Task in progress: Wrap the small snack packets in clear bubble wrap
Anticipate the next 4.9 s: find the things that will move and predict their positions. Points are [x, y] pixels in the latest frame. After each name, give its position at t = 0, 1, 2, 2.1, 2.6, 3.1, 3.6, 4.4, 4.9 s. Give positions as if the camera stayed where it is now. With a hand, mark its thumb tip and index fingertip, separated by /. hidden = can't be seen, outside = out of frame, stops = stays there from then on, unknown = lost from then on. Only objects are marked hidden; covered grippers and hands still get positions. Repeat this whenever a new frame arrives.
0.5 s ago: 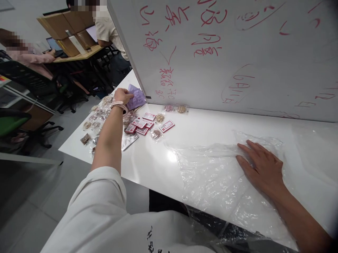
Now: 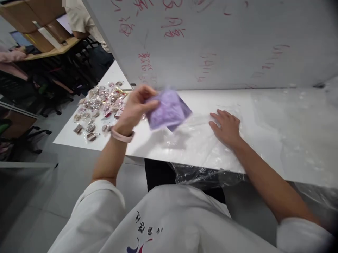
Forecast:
purple snack packets: [168, 110] [200, 145] [204, 152] [204, 152] [195, 155] [202, 160] [203, 156] [210, 159] [212, 154]
clear plastic wrap sheet: [205, 144] [204, 143] [213, 153] [212, 151] [203, 146] [207, 146] [209, 145] [215, 145] [218, 140]
left hand: [161, 104]/[154, 98] [192, 169]/[193, 177] [189, 168]/[189, 179] [179, 158]/[180, 169] [185, 157]/[174, 148] [191, 177]/[208, 174] [205, 168]/[207, 150] [199, 160]/[207, 150] [201, 153]/[205, 149]
right hand: [212, 123]/[211, 116] [208, 141]/[214, 137] [242, 184]/[235, 173] [246, 166]/[237, 161] [198, 152]/[193, 138] [205, 149]/[194, 146] [206, 146]/[194, 138] [258, 169]/[257, 162] [266, 182]/[275, 172]

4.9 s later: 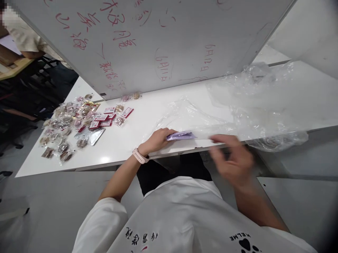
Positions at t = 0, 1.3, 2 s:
purple snack packets: [180, 136] [174, 131] [174, 134]
clear plastic wrap sheet: [186, 124] [180, 127] [178, 129]
left hand: [175, 139]/[179, 136] [140, 122]/[140, 130] [131, 147]/[133, 145]
right hand: [216, 142]/[218, 132] [179, 142]/[173, 135] [179, 142]/[174, 137]

